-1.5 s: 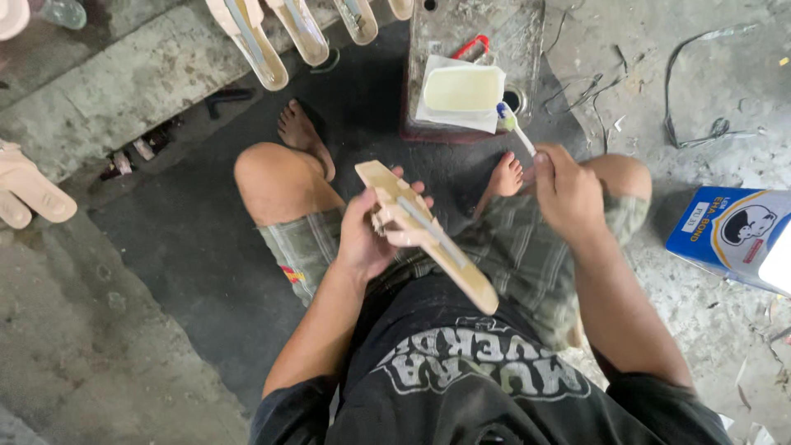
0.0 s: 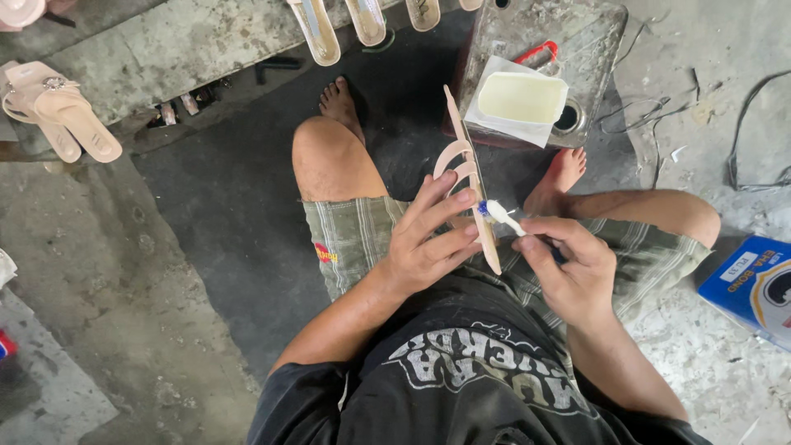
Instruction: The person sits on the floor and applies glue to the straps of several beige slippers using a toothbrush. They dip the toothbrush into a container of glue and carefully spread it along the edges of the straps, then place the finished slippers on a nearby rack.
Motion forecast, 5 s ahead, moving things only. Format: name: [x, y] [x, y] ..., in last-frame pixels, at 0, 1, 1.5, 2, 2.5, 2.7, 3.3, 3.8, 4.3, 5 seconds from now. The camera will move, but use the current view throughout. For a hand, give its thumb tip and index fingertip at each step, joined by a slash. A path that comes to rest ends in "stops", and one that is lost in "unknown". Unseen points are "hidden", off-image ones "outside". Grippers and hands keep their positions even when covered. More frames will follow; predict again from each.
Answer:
white and blue toothbrush: [519, 230] [524, 248] [531, 263] [539, 260] [553, 260] [560, 266] [558, 114] [560, 170] [530, 227] [536, 234]
beige strapped slipper: [471, 180] [484, 205] [497, 234] [500, 242] [514, 283] [518, 289] [449, 252] [459, 251] [486, 259] [492, 261]
left hand: [486, 243]/[471, 228] [499, 261]/[478, 219] [499, 301]/[473, 203] [502, 309]/[480, 196] [499, 323]/[508, 195] [499, 324]/[510, 195] [408, 193]/[455, 194] [424, 194]/[450, 171] [467, 223]/[480, 177] [473, 225]/[483, 175]
right hand: [527, 240]/[527, 226] [527, 252]/[532, 244] [538, 261]/[544, 252] [543, 260]/[549, 250] [560, 256]/[564, 250] [568, 259]/[569, 251] [565, 123]/[562, 116] [564, 179]/[564, 164] [533, 229]/[538, 222] [546, 236]/[548, 229]

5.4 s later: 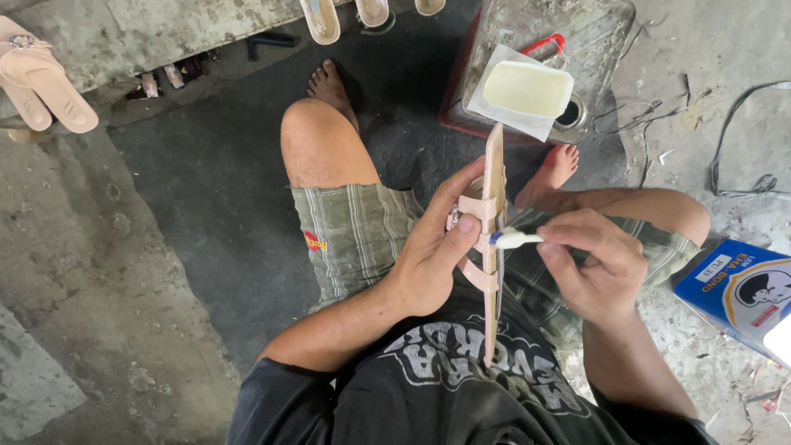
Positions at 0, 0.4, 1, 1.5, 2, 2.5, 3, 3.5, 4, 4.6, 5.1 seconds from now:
white and blue toothbrush: [539, 239] [528, 236] [538, 170] [562, 104] [525, 227] [532, 224] [536, 232] [539, 232] [509, 287] [568, 168] [578, 146]
beige strapped slipper: [491, 244] [488, 257] [458, 277] [459, 250] [488, 247] [494, 248] [489, 246] [490, 251] [473, 245] [456, 267] [454, 222]
left hand: [473, 218]/[482, 164] [461, 216]/[485, 174] [426, 218]/[463, 199] [422, 201]/[448, 165] [467, 217]/[469, 161] [474, 216]/[471, 158] [470, 212]/[462, 154] [472, 216]/[469, 158] [442, 214]/[455, 160] [425, 264]/[457, 193] [439, 215]/[419, 153]
right hand: [543, 239]/[548, 232] [538, 231]/[540, 222] [547, 184]/[550, 172] [572, 117]/[568, 111] [531, 236]/[527, 224] [539, 230]/[544, 219] [547, 237]/[548, 225] [550, 236]/[552, 225] [515, 291]/[511, 279] [579, 179]/[584, 175] [582, 145]/[584, 140]

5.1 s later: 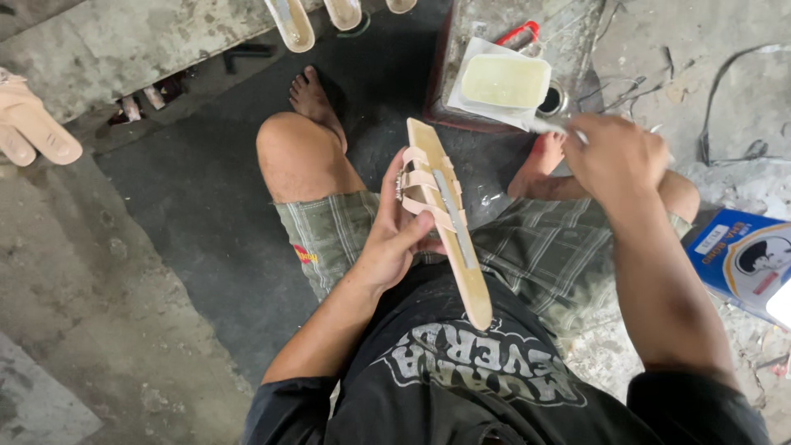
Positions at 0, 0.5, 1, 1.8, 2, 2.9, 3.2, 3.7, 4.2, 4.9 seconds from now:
white and blue toothbrush: [564, 131] [513, 216] [521, 228] [541, 251] [541, 249] [629, 240] [581, 134] [541, 90] [512, 226] [515, 245]
beige strapped slipper: [445, 220] [476, 228] [480, 229] [472, 221] [472, 222] [504, 180] [478, 157] [425, 184] [454, 209] [459, 198]
left hand: [429, 215]/[404, 154] [471, 243]/[434, 155] [476, 252]/[433, 159] [472, 237]/[424, 151] [473, 241]/[426, 154] [468, 227]/[444, 150] [468, 206]/[437, 141] [449, 208]/[403, 158] [456, 223]/[446, 225] [464, 202]/[460, 212]
right hand: [568, 130]/[569, 124] [521, 222]/[521, 210] [528, 232]/[531, 221] [551, 249]/[552, 236] [552, 249]/[553, 235] [568, 210]/[584, 210] [572, 158]/[583, 138] [558, 107]/[552, 97] [524, 238]/[518, 219] [519, 249]/[521, 237]

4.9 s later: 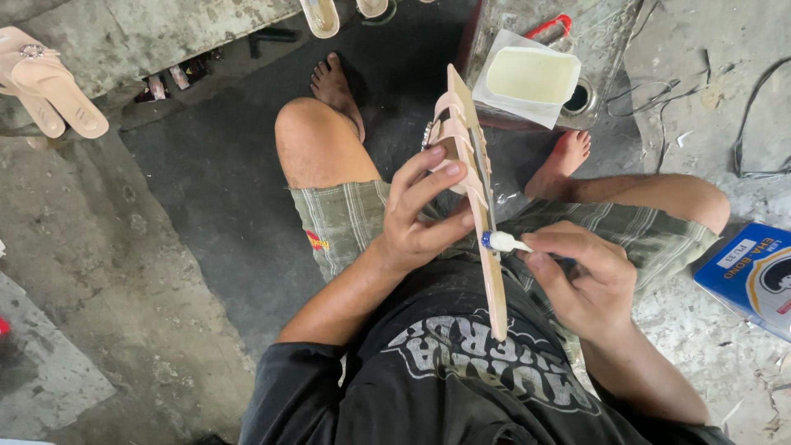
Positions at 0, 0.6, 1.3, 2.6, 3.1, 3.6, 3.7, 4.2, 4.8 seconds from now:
white and blue toothbrush: [526, 248] [537, 274] [544, 261] [571, 107] [543, 181] [554, 186] [553, 189] [566, 220] [545, 255]
beige strapped slipper: [473, 198] [472, 180] [497, 195] [443, 192] [480, 222] [487, 229] [490, 230] [510, 230] [502, 213]
left hand: [478, 202]/[473, 212] [477, 183]/[466, 176] [494, 207]/[485, 176] [410, 179]/[442, 137] [459, 252]/[484, 203] [469, 251]/[494, 193] [473, 251]/[495, 189] [492, 244]/[515, 171] [477, 235]/[485, 160]
right hand: [530, 253]/[533, 241] [544, 277]/[545, 263] [550, 263]/[554, 250] [586, 127]/[587, 118] [555, 191]/[553, 174] [559, 193]/[564, 181] [562, 197]/[566, 185] [576, 220]/[579, 216] [554, 250]/[560, 246]

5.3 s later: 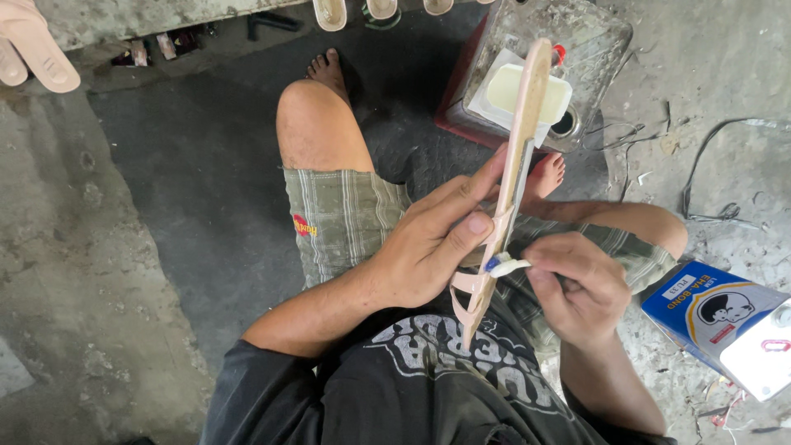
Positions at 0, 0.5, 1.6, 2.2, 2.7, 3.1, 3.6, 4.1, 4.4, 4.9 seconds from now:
white and blue toothbrush: [525, 263] [596, 160] [519, 234] [522, 261] [528, 263] [522, 265] [560, 160] [576, 120] [542, 89] [574, 171]
beige strapped slipper: [507, 201] [476, 187] [491, 180] [488, 175] [491, 174] [494, 180] [458, 226] [448, 199] [391, 138] outside
left hand: [488, 222]/[496, 154] [452, 182]/[473, 139] [471, 239]/[464, 154] [474, 232]/[460, 146] [475, 234]/[467, 147] [470, 234]/[465, 152] [491, 268]/[491, 188] [425, 241]/[473, 155] [391, 193]/[388, 90] outside
right hand: [535, 258]/[541, 252] [606, 172]/[606, 160] [523, 242]/[526, 230] [530, 261]/[530, 251] [535, 259]/[537, 253] [534, 264]/[534, 255] [559, 203]/[518, 176] [538, 180]/[526, 147] [507, 137]/[502, 114] [540, 183]/[548, 176]

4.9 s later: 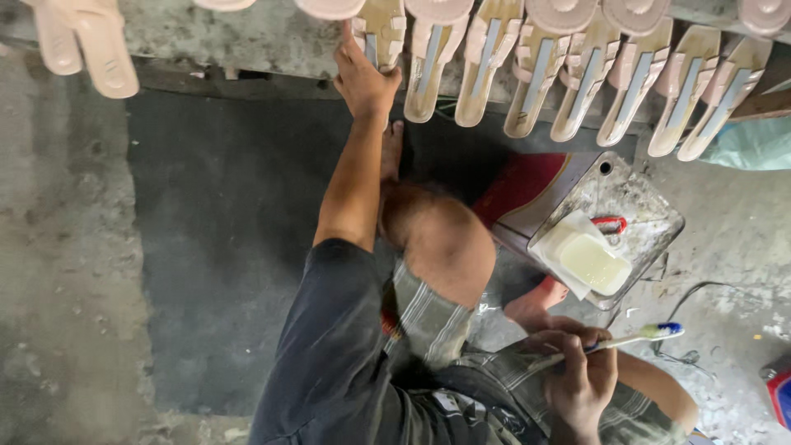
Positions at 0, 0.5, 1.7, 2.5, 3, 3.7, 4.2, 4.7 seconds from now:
white and blue toothbrush: [608, 345] [619, 334] [528, 309] [570, 288] [591, 296] [556, 386] [556, 423] [562, 409]
beige strapped slipper: [379, 37] [379, 34] [386, 75] stops
beige strapped slipper: [104, 43] [104, 43] [350, 219] [466, 329] [498, 331] [549, 357] [556, 369] [575, 421]
left hand: [400, 62]/[340, 11] [404, 64]/[349, 21] [384, 283]/[379, 257] [450, 261]/[471, 256] [487, 357]/[477, 273] [515, 386]/[532, 389] [521, 399]/[535, 398] [527, 432]/[558, 414]
right hand: [573, 342]/[582, 338] [582, 329]/[591, 329] [489, 314]/[502, 313] [569, 298]/[588, 294] [597, 309]/[595, 300] [560, 397]/[568, 393] [560, 422]/[569, 420] [564, 415]/[573, 413]

